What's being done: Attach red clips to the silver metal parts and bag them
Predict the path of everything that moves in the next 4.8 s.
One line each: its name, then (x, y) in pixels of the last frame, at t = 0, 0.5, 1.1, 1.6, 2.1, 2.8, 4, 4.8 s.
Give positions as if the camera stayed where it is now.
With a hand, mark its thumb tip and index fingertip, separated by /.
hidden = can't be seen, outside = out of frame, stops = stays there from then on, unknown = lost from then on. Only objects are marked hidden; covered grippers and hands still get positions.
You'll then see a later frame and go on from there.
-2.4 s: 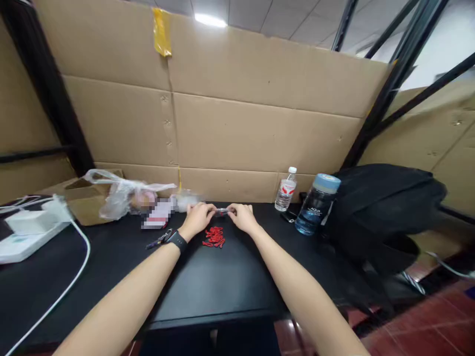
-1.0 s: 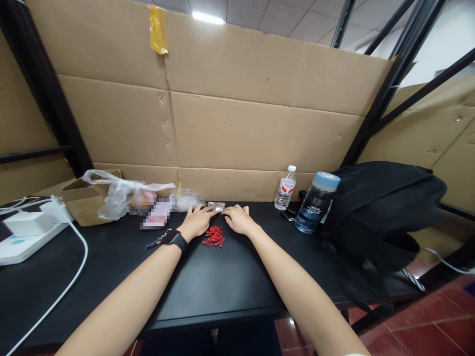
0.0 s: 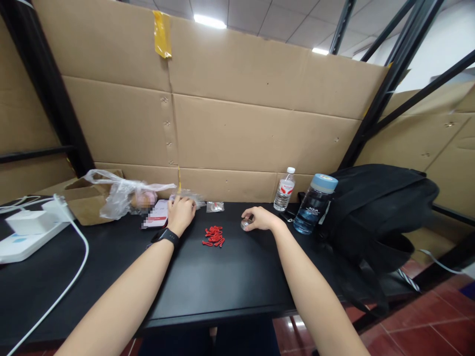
silver metal disc: (246, 222) (246, 218) (243, 218) (241, 219) (233, 214) (223, 208) stops
small red clip: hidden hidden hidden hidden (222, 219) (219, 207) (219, 209) (224, 213)
left hand: (195, 205)/(194, 208) (193, 202)/(193, 205) (207, 221)/(215, 223) (216, 228)/(214, 229) (218, 221)/(221, 222) (221, 207)/(223, 209) (221, 212)/(222, 213) (218, 206)/(221, 208)
right hand: (247, 231)/(242, 220) (245, 226)/(242, 218) (242, 226)/(239, 218) (241, 227)/(238, 220) (232, 225)/(229, 210) (219, 219)/(225, 205) (219, 219)/(227, 215) (224, 215)/(222, 218)

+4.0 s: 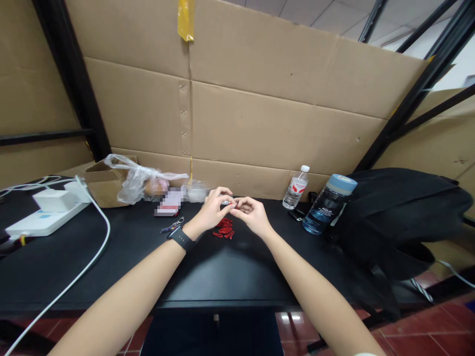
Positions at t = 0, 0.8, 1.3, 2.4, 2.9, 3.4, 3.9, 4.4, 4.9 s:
silver metal disc: (235, 204) (234, 203) (239, 209) (242, 218) (242, 218) (242, 218) (242, 218) (242, 218) (238, 216)
silver metal disc: hidden hidden hidden (256, 218) (237, 202) (233, 203) (233, 204) (233, 206) (232, 212)
small red clip: (232, 203) (236, 206) (238, 209) (242, 214) hidden hidden hidden hidden hidden
left hand: (234, 205)/(235, 206) (231, 199)/(233, 202) (233, 211)/(238, 203) (222, 231)/(220, 233) (228, 204)/(229, 204) (230, 204)/(231, 203) (229, 205)/(230, 205) (230, 202)/(230, 202) (236, 216)/(235, 216)
right hand: (233, 212)/(240, 209) (237, 209)/(234, 211) (243, 208)/(240, 211) (262, 227)/(254, 216) (237, 213)/(237, 197) (233, 213)/(234, 199) (231, 213)/(236, 205) (237, 208)/(237, 211) (238, 211)/(238, 215)

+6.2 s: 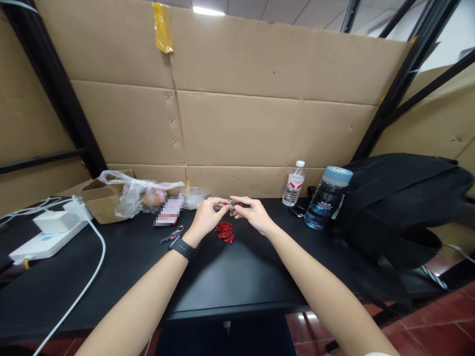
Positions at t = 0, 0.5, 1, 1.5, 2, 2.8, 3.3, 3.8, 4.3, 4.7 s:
silver metal disc: (233, 207) (240, 199) (235, 208) (231, 203) (233, 203) (238, 209) (251, 205) (246, 211) (245, 208) (238, 208)
silver metal disc: (231, 207) (238, 199) (233, 208) (230, 203) (232, 204) (236, 209) (249, 205) (244, 212) (244, 210) (237, 209)
small clear plastic bag: hidden (208, 203) (206, 197) (218, 196) (221, 199) (220, 212) (240, 207) (238, 205) stops
small red clip: hidden (244, 200) (241, 210) hidden hidden (243, 210) hidden hidden hidden hidden
small red clip: (226, 205) (234, 198) (229, 209) (226, 205) (228, 205) hidden hidden hidden hidden hidden
left hand: (229, 206)/(231, 205) (213, 215)/(205, 195) (202, 201)/(201, 192) (213, 202)/(218, 203) (227, 208)/(224, 198) (218, 212)/(221, 208) (238, 205)/(238, 206) (234, 211)/(232, 208) (236, 214)/(236, 210) (238, 215)/(238, 210)
right hand: (236, 208)/(232, 198) (238, 209)/(239, 193) (235, 218)/(232, 203) (232, 213)/(229, 197) (234, 212)/(232, 198) (239, 219)/(237, 208) (250, 211)/(253, 207) (245, 218)/(246, 213) (245, 217)/(245, 213) (241, 214)/(243, 211)

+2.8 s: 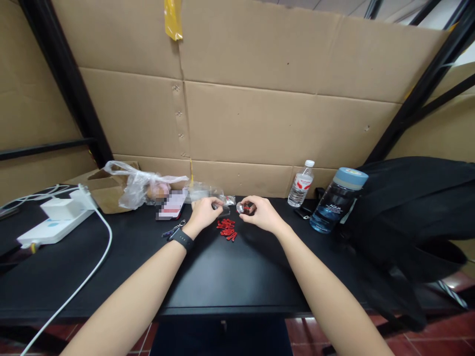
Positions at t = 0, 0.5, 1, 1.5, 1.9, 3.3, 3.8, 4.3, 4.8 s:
silver metal disc: (242, 208) (255, 204) (250, 210) (249, 207) (242, 206) hidden hidden hidden hidden
silver metal disc: (240, 208) (253, 204) (248, 210) (247, 209) (241, 207) hidden hidden hidden hidden
small clear plastic bag: (223, 210) (244, 205) (241, 203) (243, 203) (240, 201) (242, 202) (242, 203) (244, 200) (245, 197)
left hand: (221, 209)/(224, 205) (242, 204)/(242, 205) (237, 209)/(236, 206) (239, 212)/(239, 208) (241, 213)/(241, 208) unknown
right hand: (243, 217)/(241, 207) (254, 210)/(258, 207) (249, 217)/(250, 212) (249, 216)/(249, 212) (244, 213)/(247, 209) (247, 205)/(245, 203) (248, 206)/(245, 204) (247, 201)/(247, 201) (252, 202)/(251, 201)

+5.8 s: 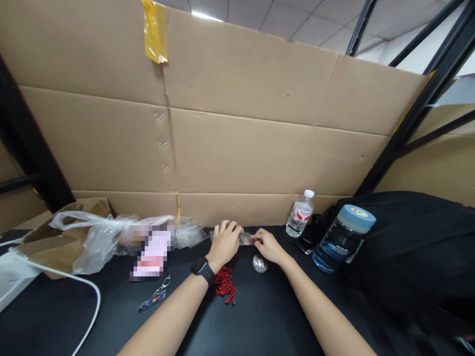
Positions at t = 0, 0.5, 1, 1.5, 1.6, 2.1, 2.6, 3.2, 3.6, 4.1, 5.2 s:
silver metal disc: (260, 263) (260, 263) (260, 263) (260, 263) (259, 261) (258, 263) (259, 255) (235, 268) (232, 273) (234, 284) (246, 271)
small red clip: hidden hidden hidden hidden hidden hidden hidden (228, 268) (229, 272) (230, 277) (243, 269)
left hand: (237, 240)/(241, 236) (237, 236)/(242, 238) (215, 228)/(220, 224) (224, 252)/(230, 244) (232, 275)/(235, 269) (237, 300)/(233, 292) (237, 290)/(238, 294) (228, 270)/(231, 270) (225, 271)/(228, 270) (229, 273)/(230, 273) (238, 304)/(240, 297)
right hand: (257, 242)/(248, 241) (252, 246)/(248, 239) (249, 233)/(248, 232) (253, 257)/(249, 244) (259, 274)/(251, 251) (266, 271)/(255, 260) (264, 263)/(256, 250) (235, 286)/(235, 262) (230, 287)/(232, 266) (237, 288)/(235, 275) (249, 261)/(247, 263)

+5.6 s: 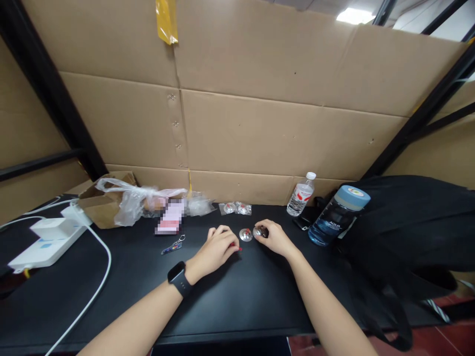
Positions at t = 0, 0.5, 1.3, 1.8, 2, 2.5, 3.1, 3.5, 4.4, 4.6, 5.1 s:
silver metal disc: (246, 234) (246, 234) (246, 234) (246, 234) (246, 234) (246, 234) (246, 234) (246, 234) (259, 232) (249, 230) (241, 234)
silver metal disc: (258, 232) (258, 228) (237, 234) (238, 235) (239, 238) (249, 262) (249, 262) (249, 262) (242, 235) (239, 233) (238, 236)
small clear plastic bag: hidden hidden hidden hidden hidden hidden (204, 206) (223, 217) stops
small red clip: (247, 233) (247, 233) (247, 233) (247, 233) (247, 233) (247, 233) (247, 233) (249, 232) (254, 228) (256, 227) hidden
small red clip: hidden (232, 239) (233, 235) (234, 235) (239, 241) (250, 257) (250, 257) (250, 257) (235, 237) stops
left hand: (238, 248)/(237, 251) (233, 237)/(232, 242) (232, 235)/(235, 236) (233, 235)/(235, 237) (229, 231)/(233, 231) (239, 254)/(245, 253) (203, 224)/(210, 215) (226, 240)/(233, 239) (233, 234)/(235, 236) stops
right hand: (258, 236)/(255, 228) (258, 232)/(256, 225) (234, 245)/(238, 235) (241, 238)/(239, 241) (245, 240)/(244, 242) (255, 255)/(255, 257) (253, 240)/(246, 231) (249, 236)/(246, 232) (254, 231)/(252, 234) (252, 228)/(250, 232) (244, 233)/(241, 225)

